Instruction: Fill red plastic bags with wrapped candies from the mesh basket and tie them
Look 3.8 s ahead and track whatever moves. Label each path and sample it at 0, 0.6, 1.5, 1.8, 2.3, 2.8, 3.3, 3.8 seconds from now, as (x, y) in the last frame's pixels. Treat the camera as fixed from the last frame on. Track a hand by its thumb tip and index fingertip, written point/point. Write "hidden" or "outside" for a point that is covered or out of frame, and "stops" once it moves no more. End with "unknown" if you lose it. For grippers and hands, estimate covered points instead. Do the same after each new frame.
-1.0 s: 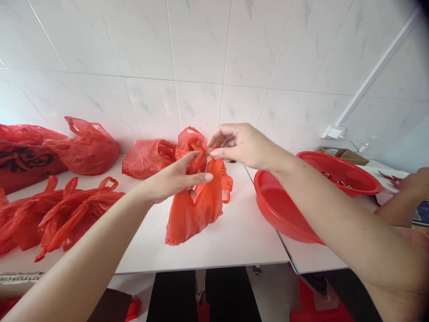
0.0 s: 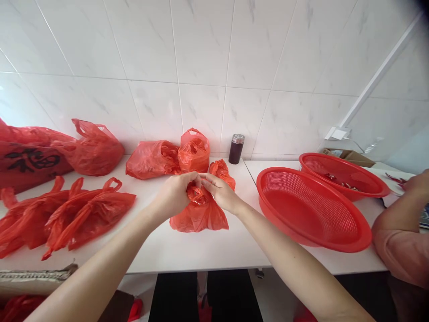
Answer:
red plastic bag: (198, 211) (196, 224) (190, 225) (192, 227) (195, 218) (195, 221) (191, 225) (204, 216)
left hand: (189, 194)/(198, 193) (191, 198)/(200, 186) (161, 218)/(170, 220) (179, 208)/(182, 213) (174, 213)/(179, 212) (171, 223)/(176, 219) (160, 234)/(161, 248) (194, 213)/(198, 208)
right hand: (201, 178)/(192, 177) (215, 183)/(216, 189) (220, 188)/(216, 196) (202, 204)/(201, 207) (209, 198)/(210, 201) (213, 198)/(214, 201) (225, 192)/(223, 196) (215, 186)/(215, 184)

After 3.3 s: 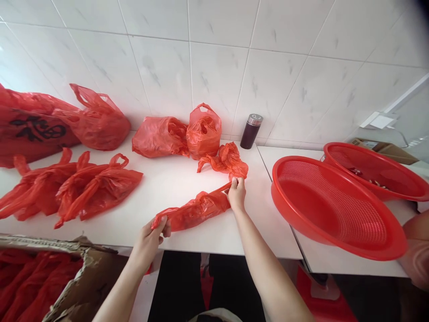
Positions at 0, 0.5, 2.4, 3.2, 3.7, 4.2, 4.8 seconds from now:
red plastic bag: (198, 209) (212, 202) outside hidden hidden hidden hidden
tied red plastic bag: (103, 190) (103, 190) (103, 190) (50, 191) outside (74, 296) (60, 296)
left hand: (165, 216)/(167, 229) (202, 198)/(206, 193) (9, 249)/(2, 250) (33, 181)/(52, 178) (21, 302)/(43, 295) (90, 284)/(88, 285) (68, 177)/(60, 180)
right hand: (235, 179)/(233, 182) (228, 172)/(227, 170) (161, 223)/(163, 225) stops

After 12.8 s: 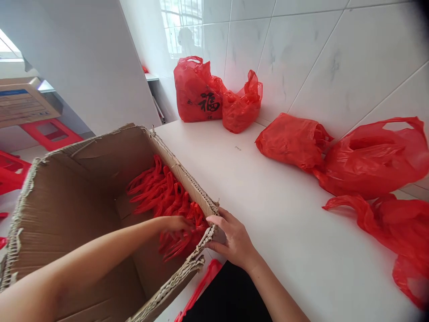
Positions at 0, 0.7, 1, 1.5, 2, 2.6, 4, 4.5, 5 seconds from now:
red plastic bag: (399, 231) (399, 231) (399, 231) (399, 231) (399, 231) outside outside outside outside
crumpled red plastic bag: hidden hidden hidden hidden (427, 229) (427, 229) (427, 229) (411, 248) (420, 232)
left hand: (191, 217)/(192, 215) (166, 186)/(161, 181) (169, 177)/(165, 173) unknown
right hand: (204, 245)/(206, 220) (205, 249)/(205, 221) (215, 228)/(213, 207) (201, 248)/(203, 218) (354, 318)/(323, 288) (417, 259)/(418, 247) outside (354, 255)/(346, 244) outside

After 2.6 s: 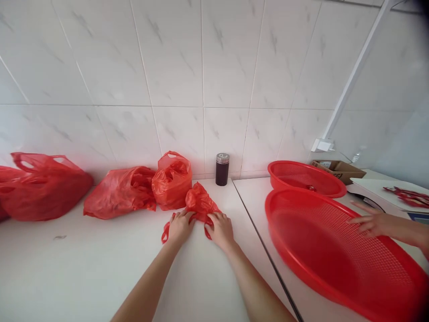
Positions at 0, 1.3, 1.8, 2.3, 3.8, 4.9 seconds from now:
red plastic bag: (200, 204) (204, 209) (186, 224) (157, 248) (197, 269) (180, 297)
crumpled red plastic bag: (173, 218) (173, 218) (190, 225) (186, 214) stops
red candy with round label: hidden (238, 200) (238, 200) (238, 200) (238, 200) (253, 216)
left hand: (193, 218)/(194, 214) (185, 214)/(191, 211) unknown
right hand: (208, 221)/(207, 214) (224, 211)/(220, 207) (172, 261)/(169, 256) (180, 229)/(170, 228) (217, 281)/(198, 257) (251, 243)/(246, 221)

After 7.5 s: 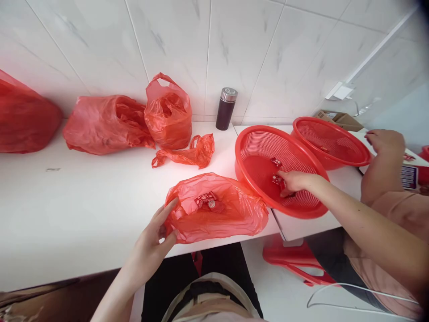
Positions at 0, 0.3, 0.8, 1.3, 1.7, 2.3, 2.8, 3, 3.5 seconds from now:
red plastic bag: (216, 209) (215, 208) (215, 212) (208, 218) (213, 214) stops
white and orange wrapped candy: (278, 182) (272, 175) (217, 190) (216, 195) (229, 207) (229, 207) (229, 207) (229, 207) hidden
small red wrapped candy: (276, 162) (276, 162) (276, 162) (276, 162) (278, 164) (280, 166) (286, 183) (283, 188) (251, 190)
dark brown wrapped candy: hidden (291, 196) (291, 196) (291, 196) (291, 196) (291, 196) (292, 196) (292, 199) (243, 207)
left hand: (177, 226)/(179, 199) (178, 226)/(175, 198) (178, 223)/(173, 194) (172, 235)/(174, 201) (173, 234)/(172, 202) (177, 232)/(172, 201) (176, 228)/(171, 200) (178, 226)/(173, 199) (179, 233)/(175, 201)
right hand: (281, 194)/(274, 177) (271, 183)/(270, 178) (213, 196)/(205, 185) (217, 199)/(204, 191) (251, 181)/(240, 170) (282, 176)/(277, 168) (291, 203)/(284, 190) (288, 205)/(284, 196) (237, 195)/(240, 195)

